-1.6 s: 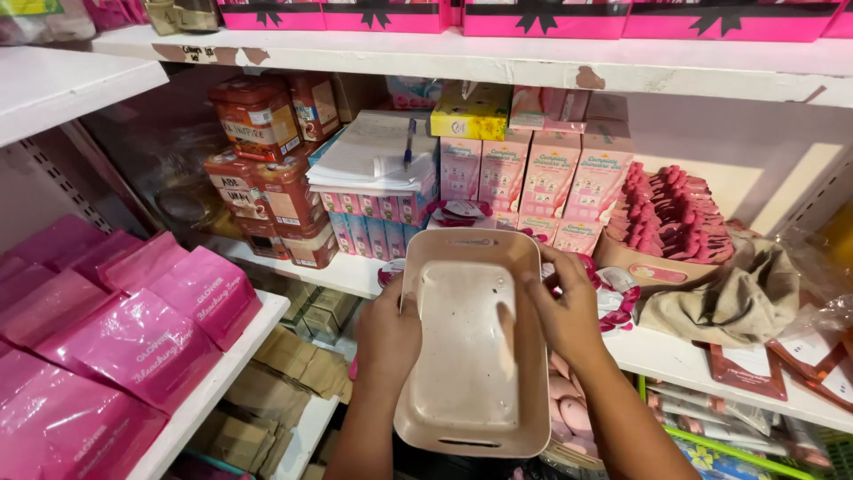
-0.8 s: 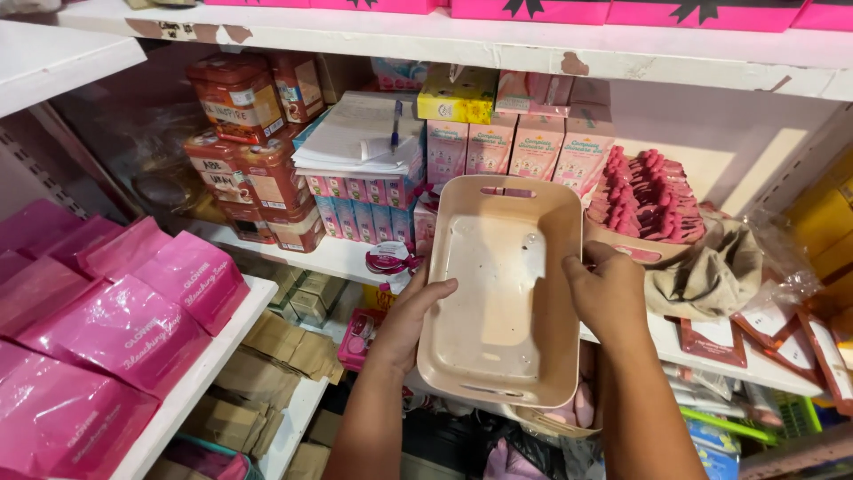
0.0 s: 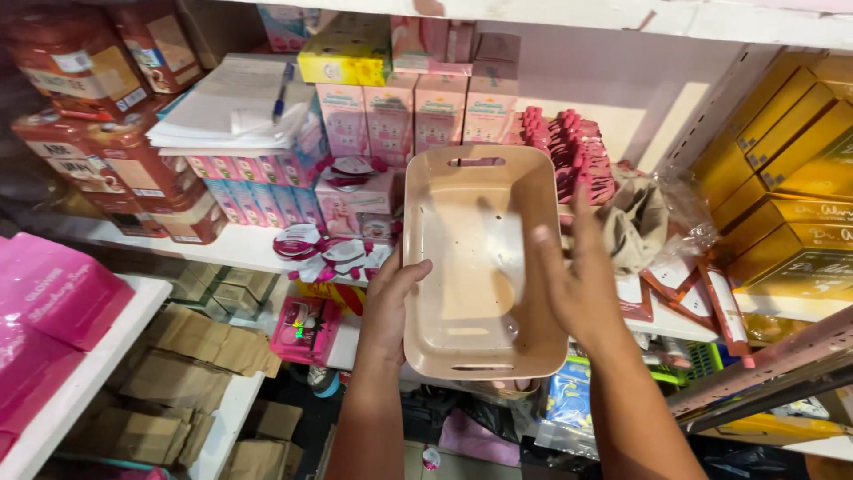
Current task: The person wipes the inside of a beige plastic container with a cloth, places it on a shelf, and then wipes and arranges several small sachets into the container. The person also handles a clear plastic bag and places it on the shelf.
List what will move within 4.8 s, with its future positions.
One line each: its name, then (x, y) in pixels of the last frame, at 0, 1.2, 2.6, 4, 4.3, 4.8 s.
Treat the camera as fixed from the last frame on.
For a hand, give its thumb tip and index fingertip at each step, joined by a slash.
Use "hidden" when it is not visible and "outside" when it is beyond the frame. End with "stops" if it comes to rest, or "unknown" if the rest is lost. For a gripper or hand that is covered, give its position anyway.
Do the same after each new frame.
beige plastic container: (481, 263) (512, 256) (402, 285) (389, 280) (376, 288) (375, 284)
beige cloth: (632, 224) (645, 223) (357, 235) (333, 338) (340, 344) (323, 353)
left hand: (424, 265)/(422, 235) (464, 271)/(441, 225) (327, 325)/(323, 241) (302, 323)/(292, 231) (293, 331)/(285, 247) (294, 329)/(281, 244)
right hand: (537, 233)/(582, 178) (652, 220)/(669, 207) (360, 263)/(379, 199) (323, 366)/(311, 333) (358, 361)/(357, 352) (316, 378)/(311, 358)

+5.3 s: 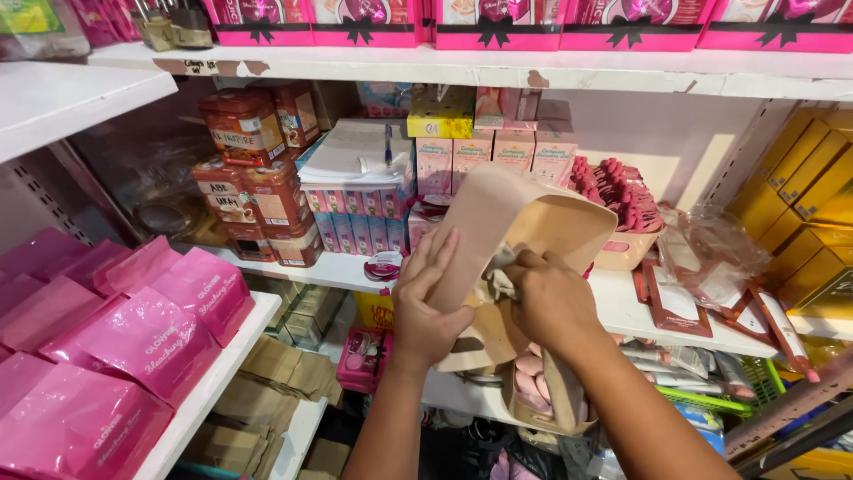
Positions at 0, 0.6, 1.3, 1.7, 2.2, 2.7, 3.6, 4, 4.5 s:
beige plastic container: (513, 260) (534, 258) (534, 264) (516, 260) (510, 265) (509, 266) (533, 280) (550, 274) (543, 286)
beige cloth: (504, 276) (558, 336) (494, 310) (514, 246) (455, 262) (500, 309) (542, 240) (560, 287) (500, 339)
left hand: (464, 305)/(456, 230) (491, 310)/(497, 240) (471, 297)/(464, 228) (455, 292)/(440, 228) (445, 298)/(450, 261) (443, 290)/(452, 262) (464, 284)/(465, 240) (473, 282)/(477, 238) (471, 295)/(472, 251)
right hand: (516, 303)/(511, 283) (498, 347)/(489, 315) (490, 337)/(489, 321) (517, 275)/(522, 243) (449, 305)/(448, 243) (469, 335)/(481, 324) (531, 254)/(546, 233) (519, 312)/(536, 290) (493, 335)/(490, 319)

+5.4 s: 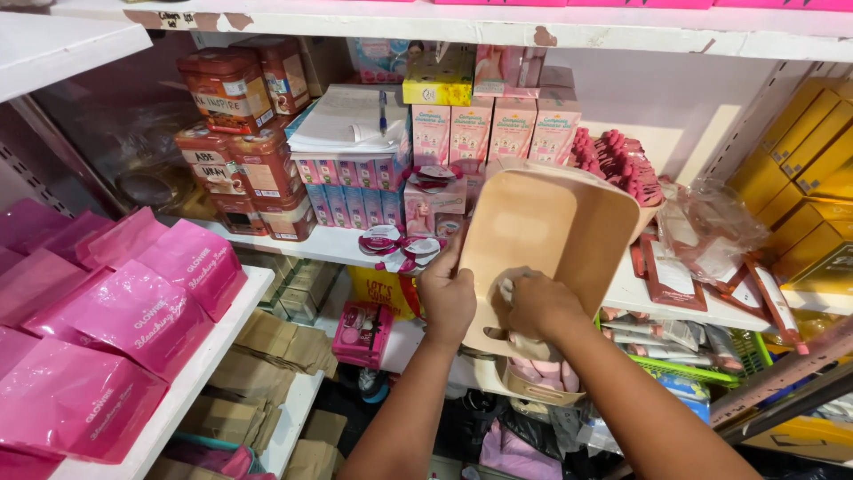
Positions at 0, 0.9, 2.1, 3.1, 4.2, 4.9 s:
beige plastic container: (544, 260) (529, 249) (537, 247) (525, 234) (542, 246) (575, 253)
beige cloth: (517, 300) (478, 284) (508, 265) (477, 246) (724, 192) (663, 231)
left hand: (463, 268)/(465, 223) (461, 256)/(461, 229) (463, 264)/(459, 219) (463, 265)/(456, 222) (488, 263)/(481, 227) (527, 267)/(514, 236)
right hand: (511, 315)/(521, 297) (479, 307)/(468, 274) (499, 291)/(520, 264) (478, 285)/(477, 229) (699, 218)/(722, 198) (637, 257)/(669, 224)

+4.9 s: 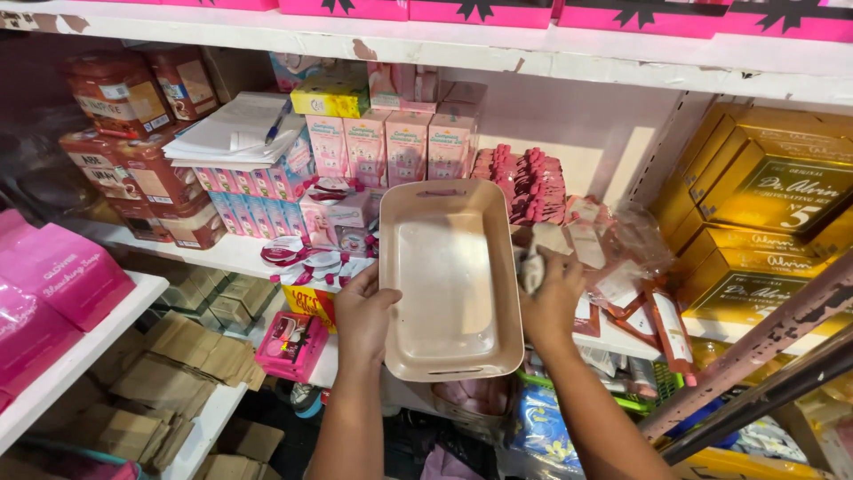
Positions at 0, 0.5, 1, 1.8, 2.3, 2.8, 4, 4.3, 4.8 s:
beige plastic container: (449, 280) (448, 270) (446, 265) (543, 212) (550, 177) (542, 167) stops
beige cloth: (540, 260) (529, 268) (524, 277) (514, 293) stops
left hand: (396, 294)/(390, 261) (393, 278)/(386, 247) (392, 258)/(389, 233) (467, 227)/(464, 201) (503, 215)/(489, 180) (501, 177)/(485, 163) (519, 208)/(503, 158) (524, 218)/(503, 165) (557, 254)/(540, 195)
right hand: (518, 285)/(548, 253) (510, 286)/(519, 257) (536, 256)/(530, 248) (618, 232)/(608, 227) (622, 190)/(590, 180) (607, 182)/(585, 170) (537, 224)/(559, 177) (534, 234)/(552, 188) (577, 256)/(593, 208)

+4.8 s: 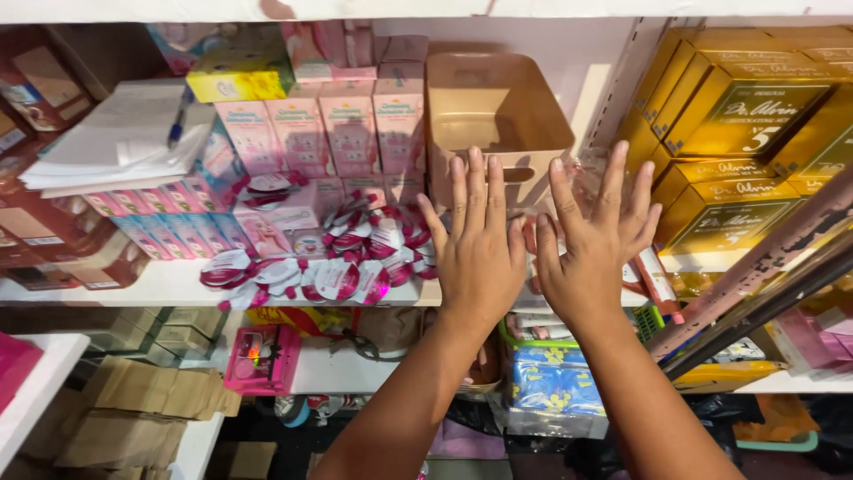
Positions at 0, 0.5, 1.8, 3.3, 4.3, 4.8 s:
clear plastic bag: (593, 187) (593, 187) (607, 154) (597, 230) (420, 314) (387, 304)
left hand: (518, 222)/(491, 160) (583, 247)/(585, 198) (587, 216)/(585, 211) (533, 263)/(532, 247) (372, 283)/(371, 277) (359, 295)/(342, 245)
right hand: (540, 221)/(549, 166) (605, 237)/(605, 187) (654, 178)/(657, 155) (637, 238)/(635, 228) (474, 289)/(457, 282) (465, 313)/(417, 284)

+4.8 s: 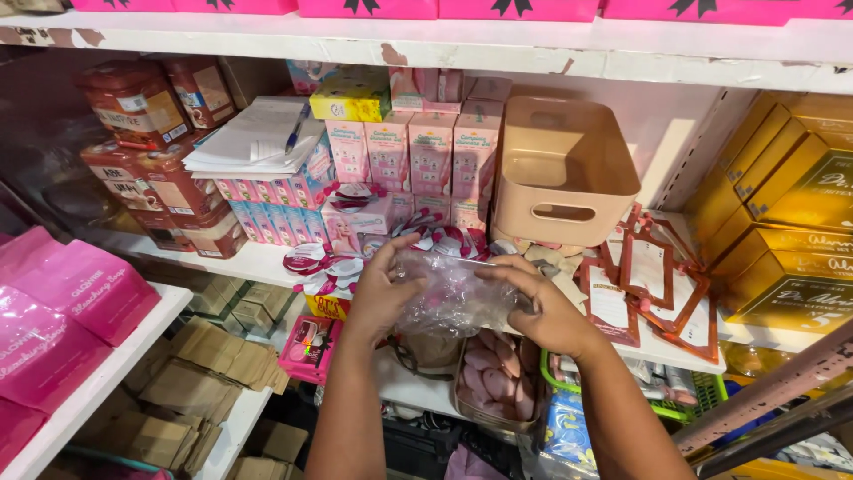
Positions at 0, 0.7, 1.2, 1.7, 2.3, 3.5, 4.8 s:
clear plastic bag: (450, 293) (438, 279) (411, 260) (373, 259) (377, 252) (298, 176) (161, 112)
left hand: (427, 283)/(420, 239) (402, 278)/(395, 227) (385, 261)/(384, 250) (354, 263)/(335, 233) (353, 260)/(342, 254) (221, 180)/(214, 164) (142, 124)/(141, 114)
right hand: (517, 318)/(478, 283) (474, 276)/(474, 259) (434, 279)/(458, 228) (396, 271)/(394, 265) (379, 275)/(398, 246) (340, 214)/(315, 179) (181, 158)/(170, 107)

